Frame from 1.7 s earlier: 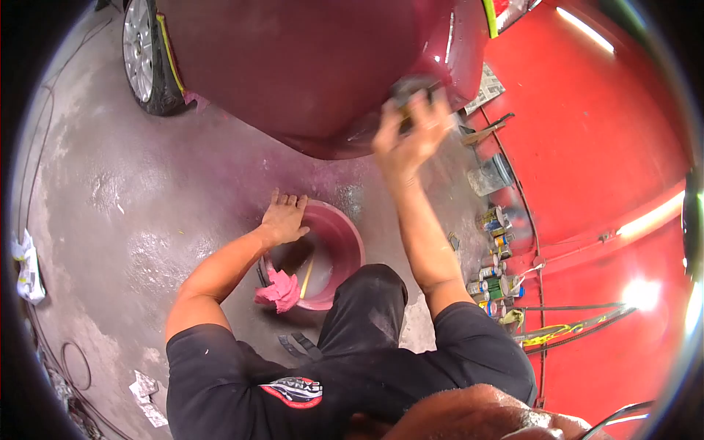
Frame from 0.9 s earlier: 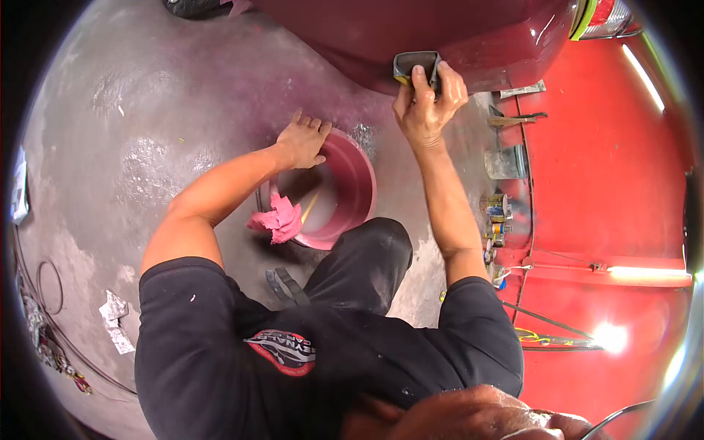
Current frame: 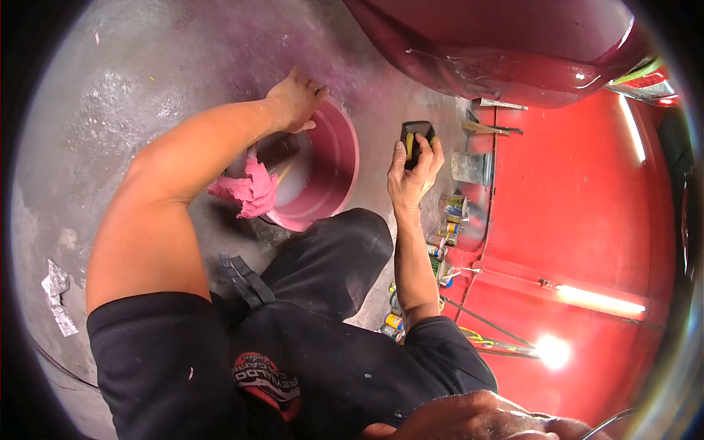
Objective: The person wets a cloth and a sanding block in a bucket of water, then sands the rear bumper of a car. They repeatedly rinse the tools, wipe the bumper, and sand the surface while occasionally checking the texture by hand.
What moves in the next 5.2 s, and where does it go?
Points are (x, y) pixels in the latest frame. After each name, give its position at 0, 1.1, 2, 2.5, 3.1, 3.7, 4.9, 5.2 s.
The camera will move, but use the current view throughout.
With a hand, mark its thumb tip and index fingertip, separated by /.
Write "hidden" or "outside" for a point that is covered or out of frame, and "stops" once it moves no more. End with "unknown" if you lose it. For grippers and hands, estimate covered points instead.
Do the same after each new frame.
sanding block wrapped in grey sandpaper: (417, 141) (410, 140) (471, 81) (474, 71) (555, 100) (445, 75) (463, 99) (452, 95)
left hand: (309, 121)/(323, 85) (429, 149)/(428, 131) (492, 84)/(459, 70) (488, 78)/(469, 61) (541, 100)/(565, 100) (458, 80)/(432, 68) (473, 123)/(431, 68) (456, 118)/(440, 79)
right hand: (400, 142)/(421, 131) (416, 141)/(392, 130) (335, 125)/(342, 116) (339, 125)/(349, 120) (334, 126)/(343, 118) (333, 125)/(343, 115) stops

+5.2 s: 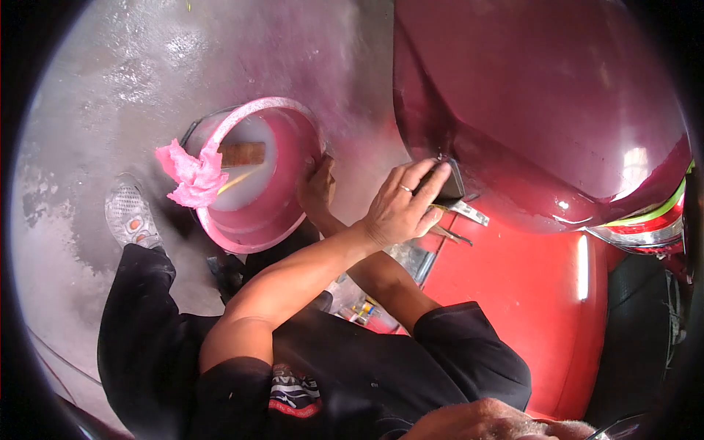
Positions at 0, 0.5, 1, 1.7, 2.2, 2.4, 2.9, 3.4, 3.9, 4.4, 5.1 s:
sanding block wrapped in grey sandpaper: (445, 183) (447, 168) (458, 202) (462, 270) (486, 284) (507, 286) (441, 281) (345, 269) (393, 258) (385, 263) (383, 256)
left hand: (437, 207)/(444, 161) (454, 185)/(441, 143) (462, 211)/(449, 174) (452, 290)/(475, 259) (476, 302)/(498, 270) (497, 297)/(516, 270) (401, 323)/(414, 307) (343, 260)/(343, 268) (387, 247)/(393, 253) (376, 246)/(383, 251) (376, 238)/(383, 241)
right hand: (309, 157)/(324, 151) (312, 158)/(323, 156) (309, 159)/(322, 156) (311, 160)/(321, 160) (312, 160)/(325, 160) (313, 161)/(326, 162) (312, 175)/(322, 171) (298, 222)/(316, 202) (293, 198)/(319, 181) (300, 203)/(319, 183) (292, 197)/(317, 182)

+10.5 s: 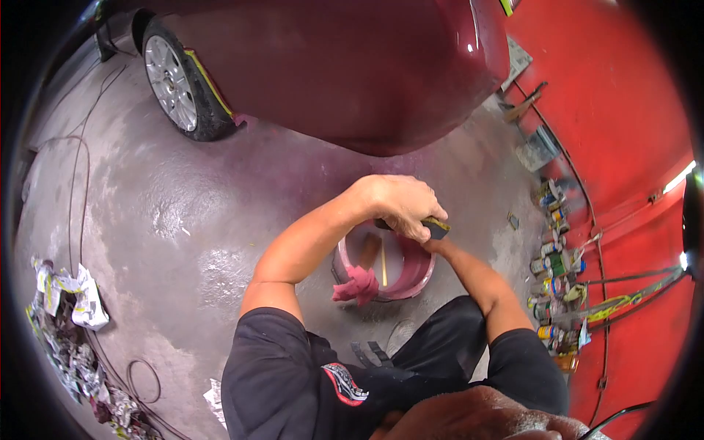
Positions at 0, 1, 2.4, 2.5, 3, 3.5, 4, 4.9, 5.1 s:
sanding block wrapped in grey sandpaper: (433, 228) (419, 229) hidden hidden (400, 214) (395, 206) (393, 184) stops
left hand: (420, 233)/(435, 220) (415, 240)/(420, 230) unknown
right hand: (415, 233)/(413, 218) (419, 229)/(422, 209) (439, 236)/(438, 231) (436, 228)/(434, 224) (398, 199)/(398, 194) (398, 211)/(392, 193) (398, 190)/(400, 184) (403, 188)/(412, 165) (399, 186)/(402, 174)

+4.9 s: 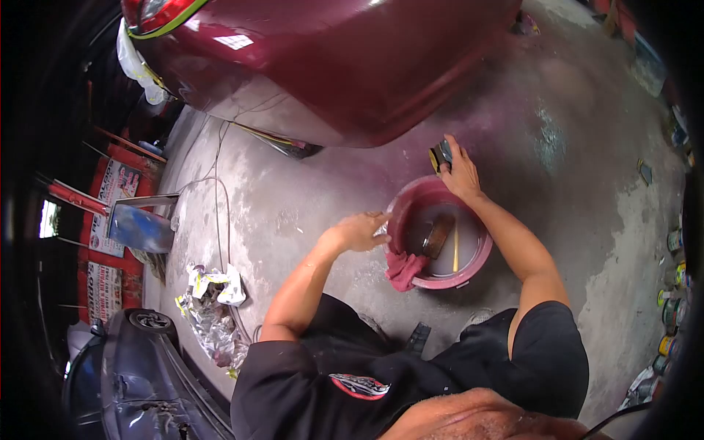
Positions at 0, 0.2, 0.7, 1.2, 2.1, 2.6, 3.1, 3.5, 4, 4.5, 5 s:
sanding block wrapped in grey sandpaper: (441, 155) (441, 157) (444, 164) (403, 179) (423, 174) (426, 170) (427, 164) stops
left hand: (389, 233)/(389, 208) (392, 240)/(398, 212) (385, 236)/(387, 209) (378, 174)/(386, 169) (382, 259)/(386, 228) (389, 280)/(400, 251) (384, 276)/(395, 244) (385, 277)/(396, 245) (386, 276)/(399, 245) (388, 277)/(402, 243) (391, 276)/(405, 240)
right hand: (445, 162)/(448, 133) (443, 160)/(447, 144) (438, 172)/(454, 157) (396, 163)/(387, 163) (421, 184)/(424, 169) (425, 175)/(427, 162) (427, 169)/(427, 152) stops

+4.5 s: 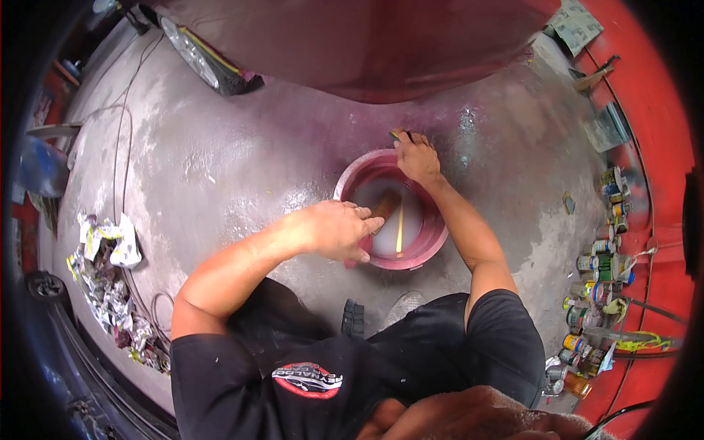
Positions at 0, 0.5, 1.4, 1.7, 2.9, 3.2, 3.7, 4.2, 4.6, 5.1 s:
left hand: (362, 256)/(377, 218) (365, 256)/(381, 216) (367, 249)/(375, 210) (361, 204)/(357, 162) (351, 206)/(339, 159) (354, 206)/(339, 159) (354, 207)/(340, 159) (356, 206)/(342, 158) (356, 207)/(342, 160) (384, 166)/(391, 118)
right hand: (398, 142)/(398, 127) (401, 144)/(399, 128) (401, 146)/(399, 129) (396, 150)/(401, 130) (380, 195)/(375, 184) (383, 203)/(377, 194) (381, 202)/(378, 193) (379, 193)/(374, 183) (385, 196)/(387, 188) (379, 195)/(377, 186)

